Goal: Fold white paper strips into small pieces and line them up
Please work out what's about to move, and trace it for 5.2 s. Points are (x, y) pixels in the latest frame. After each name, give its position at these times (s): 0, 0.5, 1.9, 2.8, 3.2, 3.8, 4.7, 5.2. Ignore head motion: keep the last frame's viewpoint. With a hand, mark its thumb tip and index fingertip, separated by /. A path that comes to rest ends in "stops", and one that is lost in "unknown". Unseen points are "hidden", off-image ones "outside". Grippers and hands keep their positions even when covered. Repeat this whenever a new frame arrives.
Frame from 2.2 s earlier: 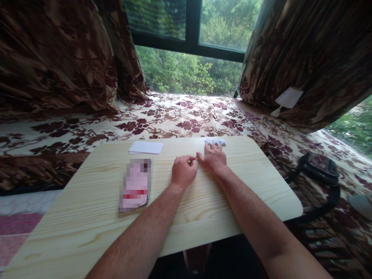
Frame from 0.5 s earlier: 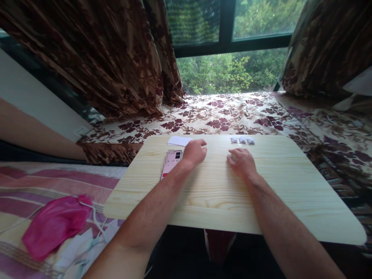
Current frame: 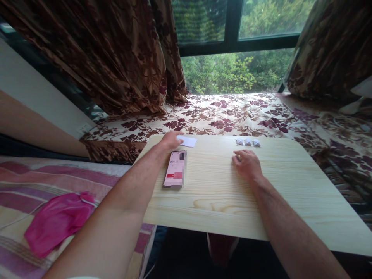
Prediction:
white paper strip: (187, 142) (187, 142) (186, 141) (187, 141) (186, 141) (186, 141) (203, 136) (226, 156)
left hand: (182, 142)/(184, 135) (185, 144)/(187, 138) (186, 141)/(186, 137) (185, 148)/(188, 144) (184, 148)/(188, 144) (184, 143)/(185, 144) (199, 138)/(199, 135) (225, 155)/(222, 153)

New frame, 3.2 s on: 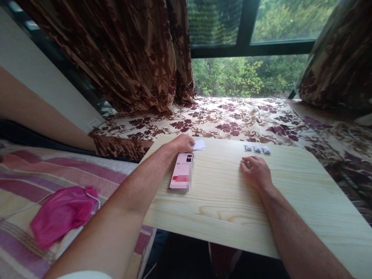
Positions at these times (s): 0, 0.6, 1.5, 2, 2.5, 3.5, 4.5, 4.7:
white paper strip: (198, 144) (197, 144) (218, 141) (241, 163) (232, 160) (237, 161) (230, 167) (229, 167)
left hand: (192, 150)/(195, 146) (192, 144)/(193, 145) (208, 141)/(208, 138) (235, 160)/(231, 158) (231, 154)/(228, 154) (233, 156)/(229, 156) (230, 155)/(232, 158) (230, 155)/(232, 157)
right hand: (243, 163)/(242, 159) (243, 163)/(242, 159) (244, 162)/(242, 159) (247, 158)/(244, 159) (247, 153)/(246, 161) (244, 154)/(244, 153) (238, 160)/(239, 156) (237, 161)/(237, 157)

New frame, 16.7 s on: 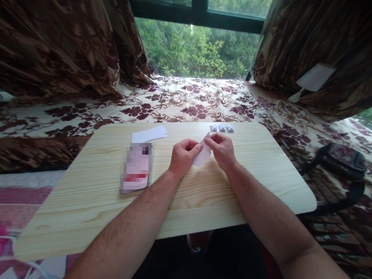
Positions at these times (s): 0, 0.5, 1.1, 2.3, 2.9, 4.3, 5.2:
left hand: (203, 145)/(199, 149) (203, 145)/(199, 151) (201, 144)/(198, 149) (203, 146)/(198, 153) (205, 148)/(200, 154) (199, 142)/(196, 148) (196, 141)/(193, 147)

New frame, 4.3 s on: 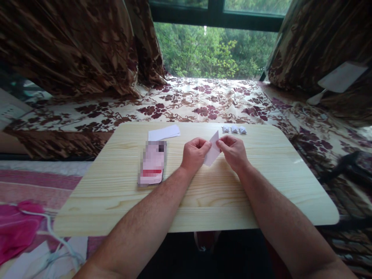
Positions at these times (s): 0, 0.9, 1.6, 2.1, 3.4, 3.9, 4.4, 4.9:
white paper strip: (212, 150) (209, 149) (209, 149) (207, 146) (205, 158) (205, 158) (207, 158) (212, 160)
left hand: (212, 142)/(209, 148) (209, 141)/(206, 147) (208, 140)/(206, 146) (206, 139)/(203, 144) (211, 146)/(208, 145) (207, 142)/(202, 142) (210, 142)/(206, 145) (213, 143)/(209, 149)
right hand: (216, 140)/(218, 144) (214, 143)/(215, 149) (214, 144)/(222, 154) (212, 149)/(215, 149) (210, 151)/(216, 158) (211, 153)/(216, 159) (211, 151)/(216, 157) (215, 149)/(216, 152)

